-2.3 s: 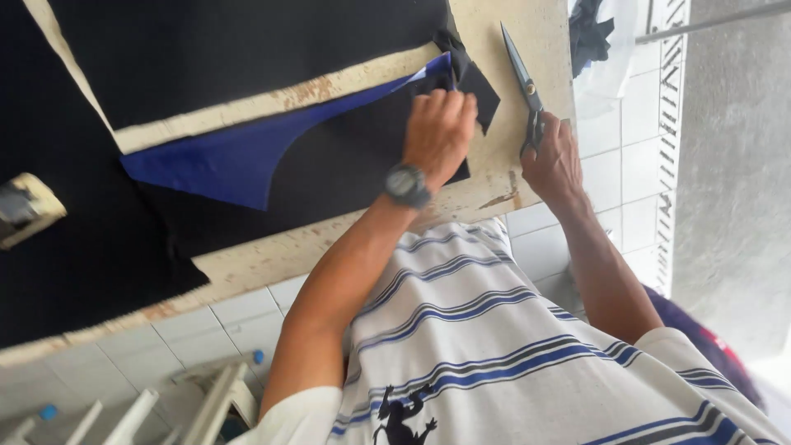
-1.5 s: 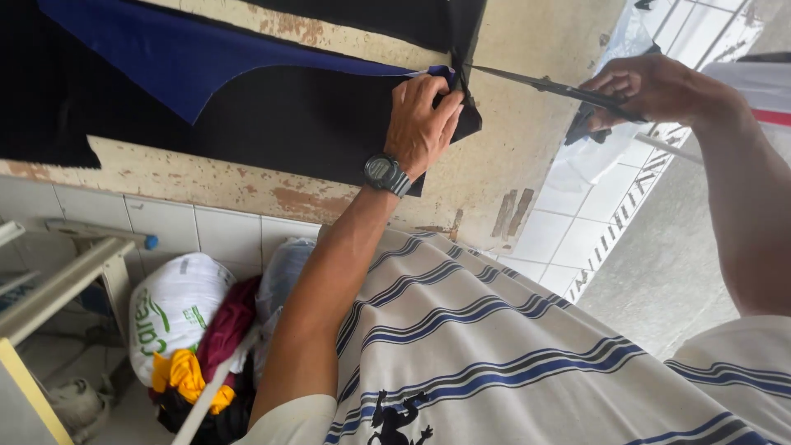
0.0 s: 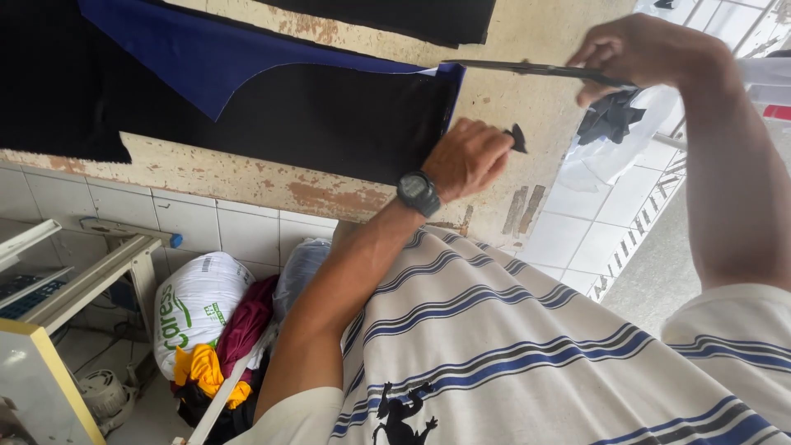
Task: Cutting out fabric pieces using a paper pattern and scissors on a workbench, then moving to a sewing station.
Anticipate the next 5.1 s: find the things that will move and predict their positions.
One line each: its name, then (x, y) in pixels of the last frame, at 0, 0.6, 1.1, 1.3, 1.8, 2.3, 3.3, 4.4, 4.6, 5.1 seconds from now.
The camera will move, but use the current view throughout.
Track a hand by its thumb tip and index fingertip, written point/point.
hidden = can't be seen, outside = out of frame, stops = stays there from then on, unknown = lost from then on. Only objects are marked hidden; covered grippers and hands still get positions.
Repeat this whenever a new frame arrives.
large black-handled scissors: (539, 70) (576, 122) (531, 128) (522, 134) stops
large black fabric panel: (389, 15) (389, 15) (389, 15) (389, 15) (389, 15) outside outside (285, 1) (291, 3) outside
left hand: (506, 152)/(507, 150) (412, 28)/(412, 5) outside outside outside outside outside outside outside outside
right hand: (581, 102)/(571, 70) (542, 168)/(568, 147) (515, 176)/(535, 144) (490, 139)/(501, 136) (495, 38)/(482, 52) (483, 40)/(477, 44) (483, 63)/(479, 53) (522, 56)/(532, 41) (493, 43)/(498, 38) unknown

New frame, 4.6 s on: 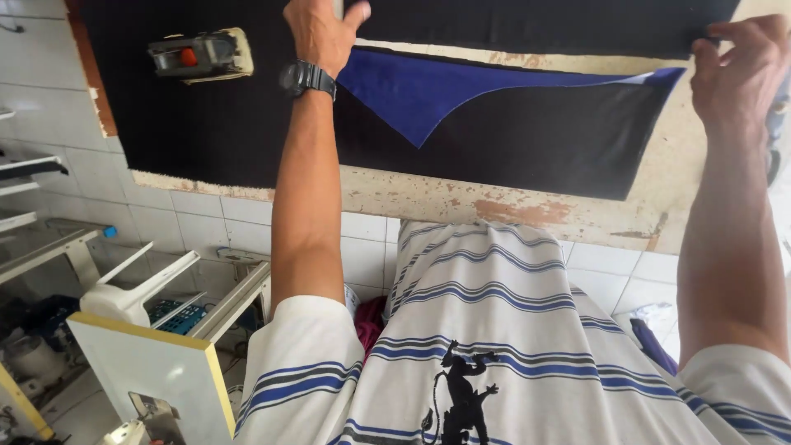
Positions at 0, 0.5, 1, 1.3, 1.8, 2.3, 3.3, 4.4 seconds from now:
blue curved pattern piece: (426, 93) (426, 93) (426, 93) (432, 93) (451, 84) (452, 81) (455, 88) (447, 91)
narrow rectangular black fabric piece: (494, 130) (494, 130) (494, 130) (502, 124) (522, 117) (527, 134) stops
large black fabric panel: (531, 22) outside stops
left hand: (367, 9)/outside (383, 17)/outside (364, 26)/(363, 15) (403, 118)/(380, 84) (419, 113)/(398, 79) (372, 63)/(361, 35) (348, 47)/(343, 33) (399, 68)/(376, 38)

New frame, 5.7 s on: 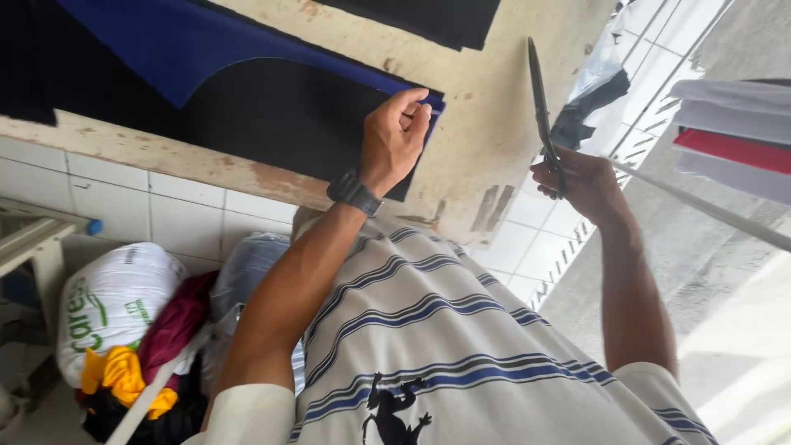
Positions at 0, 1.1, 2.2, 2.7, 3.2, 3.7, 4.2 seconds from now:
large black-handled scissors: (544, 124) (528, 30) (462, 10) (419, 5) outside outside outside
blue curved pattern piece: (195, 44) (297, 40) stops
left hand: (427, 108)/(429, 93) (456, 46)/(461, 51) (457, 50)/(464, 55) (457, 51)/(468, 58) (462, 52)/(469, 62) (462, 58)/(475, 54) (457, 53)/(470, 59)
right hand: (530, 175)/(543, 150) (572, 95)/(559, 80) (515, 81)/(519, 63) (490, 73)/(494, 53) (459, 60)/(464, 45) (421, 47)/(434, 32) (389, 38)/(409, 23)

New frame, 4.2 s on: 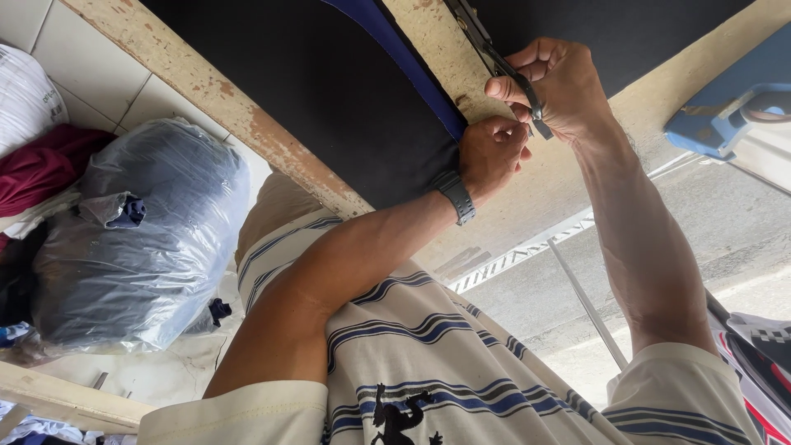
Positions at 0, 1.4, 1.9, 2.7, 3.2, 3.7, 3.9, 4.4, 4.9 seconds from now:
large black-handled scissors: (483, 43) outside outside outside outside outside outside outside outside
thin black fabric strip: hidden outside outside outside (460, 3) outside outside outside outside
left hand: (525, 125)/(529, 135) outside outside outside outside outside outside outside outside
right hand: (484, 82)/(507, 74) (457, 39)/(474, 38) (451, 28)/(467, 19) outside outside outside outside outside outside

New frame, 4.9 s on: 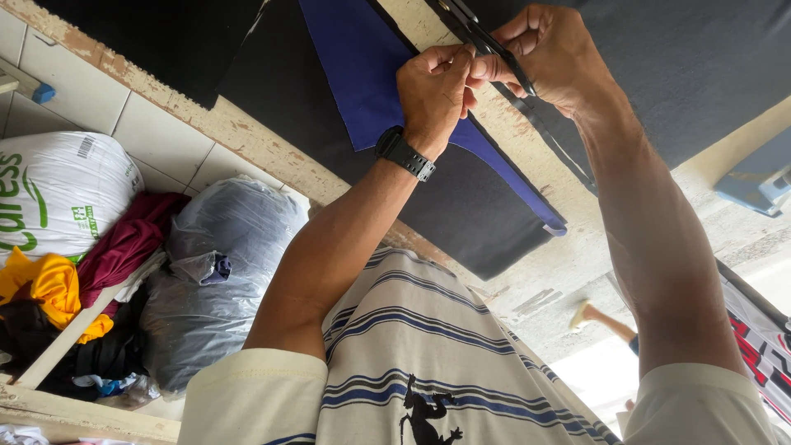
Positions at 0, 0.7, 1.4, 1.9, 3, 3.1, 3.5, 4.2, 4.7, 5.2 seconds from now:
large black-handled scissors: (477, 30) (696, 163) (635, 374) (601, 286) (590, 271) stops
blue curved pattern piece: (368, 77) (368, 77) (368, 77) (368, 77) (386, 79) (387, 84) (396, 92) (385, 77) (388, 84) (394, 144)
thin black fabric strip: (544, 133) (571, 258) (604, 234) hidden hidden hidden hidden hidden hidden hidden
left hand: (470, 50)/(474, 55) (549, 273)/(549, 262) (574, 294)/(614, 286) (532, 276)/(546, 277) outside outside outside outside outside (244, 77)/(259, 78)
right hand: (465, 65)/(488, 58) (700, 228)/(695, 172) (595, 390)/(603, 382) (565, 306)/(580, 298) (553, 218)/(559, 213) (552, 217)/(552, 216) (548, 225)/(556, 225) (541, 229)/(544, 220) (543, 228)/(547, 219) (515, 264)/(515, 261)

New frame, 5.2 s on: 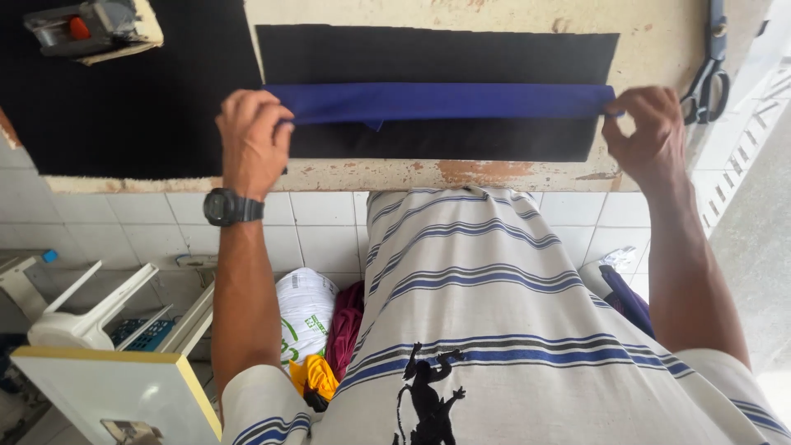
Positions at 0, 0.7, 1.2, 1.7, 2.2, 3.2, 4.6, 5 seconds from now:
blue curved pattern piece: (414, 103) (447, 103) (458, 83) (468, 72) (468, 76) (460, 74) (469, 67) (469, 67)
narrow rectangular black fabric piece: (439, 74) (444, 70) (470, 48) (473, 37) (468, 45) (465, 39) (476, 33) (475, 30)
left hand: (283, 125)/(288, 117) (287, 37)/(268, 23) (295, 22)/(268, 10) (300, 5)/outside (294, 11)/(265, 2) (270, 10)/(264, 11) (271, 4)/(272, 4) (276, 4)/(274, 4)
right hand: (612, 111)/(607, 108) (605, 64)/(607, 69) (643, 26)/(648, 33) (651, 23)/(653, 35) (644, 18)/(645, 26) (657, 3)/(658, 5) outside/(671, 9) outside/(665, 2)

